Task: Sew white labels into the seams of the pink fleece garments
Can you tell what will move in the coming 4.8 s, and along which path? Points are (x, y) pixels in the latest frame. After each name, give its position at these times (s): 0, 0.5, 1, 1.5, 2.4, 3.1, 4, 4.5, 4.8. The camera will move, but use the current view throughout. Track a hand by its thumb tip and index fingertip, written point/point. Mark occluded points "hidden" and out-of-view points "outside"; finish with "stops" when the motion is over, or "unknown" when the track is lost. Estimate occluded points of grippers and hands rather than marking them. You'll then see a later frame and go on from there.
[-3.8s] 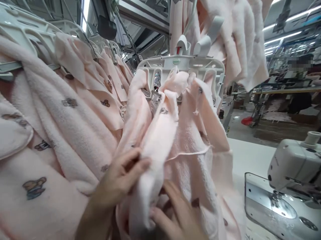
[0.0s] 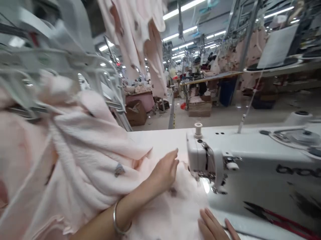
pink fleece garment: hidden hidden (116, 178) (116, 178) (116, 178) (127, 183) stops
small white label: hidden hidden (214, 224) (212, 227) (210, 224) (201, 191) stops
left hand: (175, 159)/(178, 151) (122, 109)/(127, 108) (199, 221)/(208, 219) (208, 219)/(202, 221) (209, 220)/(201, 221) (198, 187)/(195, 191) stops

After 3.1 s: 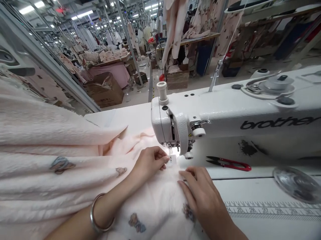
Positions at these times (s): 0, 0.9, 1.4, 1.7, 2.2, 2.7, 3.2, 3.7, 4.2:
pink fleece garment: (88, 175) (91, 169) (91, 169) (90, 172) (88, 174) (91, 171) (91, 165) (92, 166) (92, 162)
small white label: (172, 161) (173, 160) (173, 160) (173, 161) (174, 161) (174, 158) (174, 153) stops
left hand: (169, 159)/(166, 162) (167, 160)/(166, 164) (168, 161)/(166, 164) (169, 160)/(167, 163) (167, 188)/(173, 168) (168, 187)/(173, 167) (161, 180)/(167, 161) (162, 178)/(168, 160) (162, 173)/(167, 158)
right hand: (183, 182)/(179, 176) (180, 177)/(176, 164) (180, 177)/(176, 163) (181, 176)/(176, 164) (180, 176)/(175, 164) (184, 173)/(177, 161) (179, 167)/(172, 156) stops

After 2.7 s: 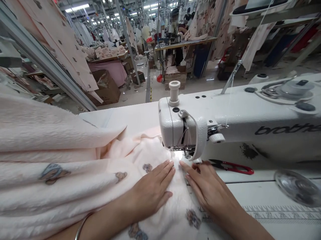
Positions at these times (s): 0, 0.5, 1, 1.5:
pink fleece garment: (88, 177) (87, 170) (88, 170) (89, 166)
small white label: (178, 161) (177, 156) stops
left hand: (171, 192)/(176, 170) (165, 185)/(170, 164) (165, 183)/(171, 163) (165, 177)/(170, 161)
right hand: (189, 177)/(181, 164) (183, 171)/(175, 159) stops

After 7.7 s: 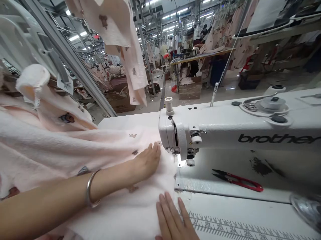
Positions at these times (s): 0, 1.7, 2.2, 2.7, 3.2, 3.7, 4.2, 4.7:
pink fleece garment: (85, 163) (53, 173) (53, 173) (95, 161) (104, 163) (110, 160) stops
small white label: hidden (161, 184) (158, 191) (172, 169) (176, 171) stops
left hand: (161, 157)/(166, 146) (160, 193)/(165, 205) (158, 188)/(155, 190) (168, 166)/(166, 170) (175, 169)/(172, 172) (175, 169)/(173, 172) (171, 170)/(171, 168) (170, 202)/(176, 177)
right hand: (155, 228)/(156, 204) (167, 190)/(169, 196) (162, 189)/(165, 200) (179, 211)/(173, 198) (181, 194)/(182, 194) (180, 195)/(181, 176) stops

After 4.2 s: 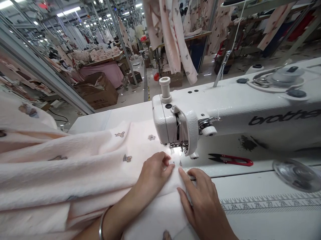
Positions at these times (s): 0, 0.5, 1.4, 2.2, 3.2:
small white label: (177, 164) (176, 164) (176, 159) (175, 153) (176, 153)
left hand: (169, 165)/(168, 162) (173, 200)/(175, 172) (169, 188)/(175, 166) (166, 183)/(171, 163) (165, 179)/(171, 160)
right hand: (183, 189)/(180, 171) (182, 189)/(180, 170) (179, 177)/(178, 162) (192, 162)/(177, 153) (194, 174)/(175, 158)

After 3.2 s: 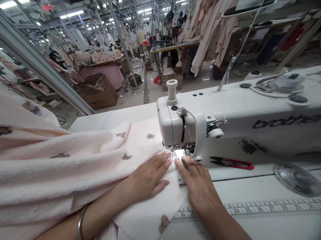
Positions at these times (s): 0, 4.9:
left hand: (167, 182)/(173, 162) (137, 185)/(141, 178)
right hand: (197, 177)/(177, 161) outside/(239, 214)

